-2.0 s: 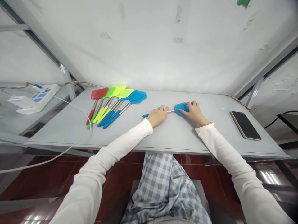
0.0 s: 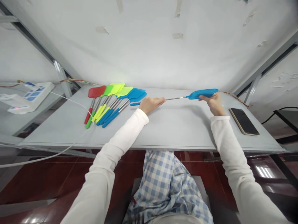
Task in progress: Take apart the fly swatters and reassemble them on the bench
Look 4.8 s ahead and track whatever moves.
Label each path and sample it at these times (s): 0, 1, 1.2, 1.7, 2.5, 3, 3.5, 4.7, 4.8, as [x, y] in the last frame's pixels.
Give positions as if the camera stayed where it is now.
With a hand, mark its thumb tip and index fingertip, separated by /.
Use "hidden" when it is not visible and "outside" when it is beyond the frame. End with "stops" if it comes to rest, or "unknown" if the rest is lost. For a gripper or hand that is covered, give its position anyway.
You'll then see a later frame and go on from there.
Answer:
blue fly swatter head: [203, 94] [183, 100] [187, 101] [199, 94] [184, 88] [199, 98] [202, 94] [205, 95] [205, 95]
telescopic metal rod: [170, 99] [161, 105] [165, 109] [174, 108] [175, 116] [168, 111] [168, 102] [183, 95] [184, 95]
blue handle grip: [136, 104] [140, 107] [141, 114] [151, 122] [170, 138] [166, 135] [167, 122] [175, 102] [175, 100]
left hand: [164, 100]/[160, 103] [171, 106]/[168, 103] [173, 108]/[173, 109] [178, 108]/[171, 113] [185, 104]/[182, 109] [172, 97]/[171, 101] [169, 97]/[167, 95] [177, 105]/[176, 104] [175, 106]/[172, 105]
right hand: [197, 95]/[198, 95] [180, 104]/[179, 101] [183, 105]/[185, 104] [193, 99]/[194, 97] [188, 73]/[192, 85] [195, 90]/[200, 91] [193, 97]/[195, 94] [192, 84]/[186, 93] [195, 82]/[187, 93]

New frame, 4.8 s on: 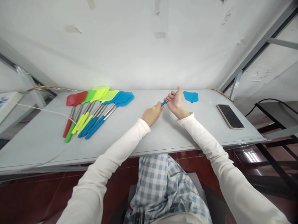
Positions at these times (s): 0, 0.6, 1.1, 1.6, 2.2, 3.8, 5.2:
telescopic metal rod: [172, 96] [170, 104] [162, 113] [166, 110] [167, 112] [174, 112] [174, 112]
blue handle grip: [162, 105] [149, 118] [154, 111] [195, 104] [201, 109] stops
blue fly swatter head: [124, 98] [124, 98] [124, 98] [124, 98] [124, 98] [174, 102] [181, 97]
telescopic metal rod: [110, 111] [110, 111] [110, 111] [110, 111] [110, 111] [148, 112] [156, 111]
blue handle grip: [95, 129] [95, 129] [95, 129] [95, 129] [95, 129] [130, 120] [131, 123]
left hand: [164, 108]/[161, 108] [151, 117]/[156, 117] [158, 113]/[153, 105] [166, 116]/[170, 112] [171, 116]/[173, 119] [157, 109]/[158, 107] [168, 105]/[168, 108]
right hand: [181, 83]/[175, 94] [171, 88]/[171, 93] [159, 103]/[160, 105] [193, 98]/[194, 96] [196, 101]/[197, 97] [181, 90]/[171, 97] [183, 91]/[183, 90]

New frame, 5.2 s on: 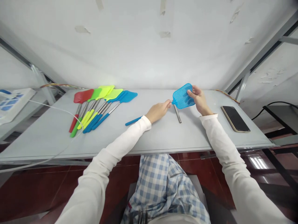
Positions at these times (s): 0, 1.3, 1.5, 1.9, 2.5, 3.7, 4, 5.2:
telescopic metal rod: [158, 110] [156, 102] [155, 104] [159, 104] [178, 98] [183, 102] [185, 100] hidden
blue handle grip: [133, 121] [139, 124] [140, 126] [143, 125] [166, 109] [171, 112] [166, 112] [164, 106]
left hand: [170, 105]/[170, 108] [161, 101]/[164, 97] [163, 101]/[164, 97] [165, 101]/[164, 97] [170, 109]/[173, 112] [176, 113]/[170, 118] [173, 113]/[166, 116] [169, 111]/[161, 96]
right hand: [186, 91]/[187, 90] [182, 89]/[180, 90] [183, 94]/[181, 91] [176, 92]/[173, 93] [192, 83]/[192, 88] [185, 87]/[188, 99] [198, 81]/[197, 93] [164, 104]/[166, 103]

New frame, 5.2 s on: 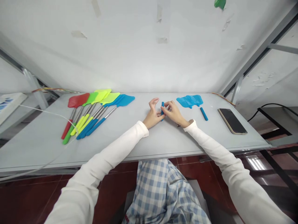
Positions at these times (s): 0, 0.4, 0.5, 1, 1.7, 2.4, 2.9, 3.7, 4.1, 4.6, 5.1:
blue handle grip: [162, 110] [189, 104] [194, 108] [198, 112] [204, 119] stops
blue fly swatter head: [126, 100] [126, 100] [126, 100] [138, 101] [173, 103] [179, 100] [189, 94] [207, 85] [203, 87] [209, 94] [206, 100]
telescopic metal rod: [111, 113] [111, 113] [111, 113] [121, 111] [151, 113] [154, 110] [155, 110] [162, 152] [156, 123] [153, 112] [153, 108]
blue handle grip: [96, 127] [96, 127] [96, 127] [103, 125] [133, 119] [133, 116] [135, 116] [135, 181] [147, 151] [153, 136] [157, 129]
left hand: [167, 115]/[159, 99] [143, 107]/[143, 101] [132, 106]/[131, 101] [131, 108]/[131, 106] [160, 109]/[162, 112] [161, 108]/[165, 110] [161, 109]/[162, 111] [177, 129]/[171, 137] [161, 108]/[157, 115] [155, 103]/[154, 106] [152, 99]/[152, 99]
right hand: [162, 107]/[164, 107] [188, 101]/[188, 96] [193, 105]/[193, 101] [190, 104]/[192, 106] [175, 98]/[177, 100] [182, 96]/[184, 98] unknown

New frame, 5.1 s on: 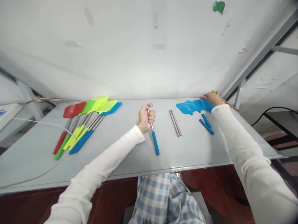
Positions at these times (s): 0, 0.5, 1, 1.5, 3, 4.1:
telescopic metal rod: [150, 119] [148, 116] [154, 109] [172, 104] [170, 121] [171, 121]
blue handle grip: [155, 143] [154, 140] [154, 135] [161, 124] [134, 136] [139, 130]
left hand: [150, 107]/[150, 107] [149, 104]/[148, 104] [156, 94]/[155, 96] [161, 126]/[161, 123] [140, 131]/[140, 128] [141, 132]/[142, 125]
right hand: [200, 96]/[203, 99] [196, 102]/[198, 98] [153, 119]/[155, 122] [170, 100]/[171, 106] [170, 101]/[172, 105] [169, 115]/[174, 109]

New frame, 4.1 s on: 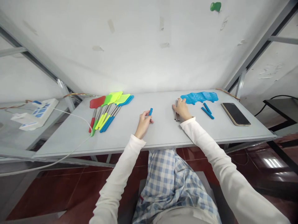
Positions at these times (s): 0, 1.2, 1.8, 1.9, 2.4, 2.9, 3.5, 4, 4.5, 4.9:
blue handle grip: [150, 113] [155, 115] [176, 103] [192, 105] [202, 109] [204, 108] [204, 112] hidden hidden hidden
blue fly swatter head: hidden [128, 101] [128, 101] [128, 101] [128, 101] [146, 96] [174, 90] [179, 90] [201, 90] [186, 98]
metal rod with blue handle: [111, 119] [111, 119] [111, 119] [111, 119] [111, 119] [133, 116] [154, 107] [151, 110] [150, 103] [155, 108]
left hand: [151, 117]/[152, 112] [156, 119]/[156, 113] [155, 113]/[150, 104] [137, 114]/[133, 107] [127, 116]/[123, 115] [136, 115]/[133, 114] [157, 108]/[158, 104] [163, 103]/[164, 107] [156, 95]/[157, 101] [159, 86]/[159, 93]
right hand: [174, 105]/[178, 100] [174, 98]/[174, 99] [176, 96]/[176, 97] [185, 98]/[187, 98] [199, 109]/[204, 103] [201, 109]/[207, 106] [178, 88]/[179, 88] [192, 85]/[192, 86] [205, 90]/[208, 87] [187, 93]/[190, 90]

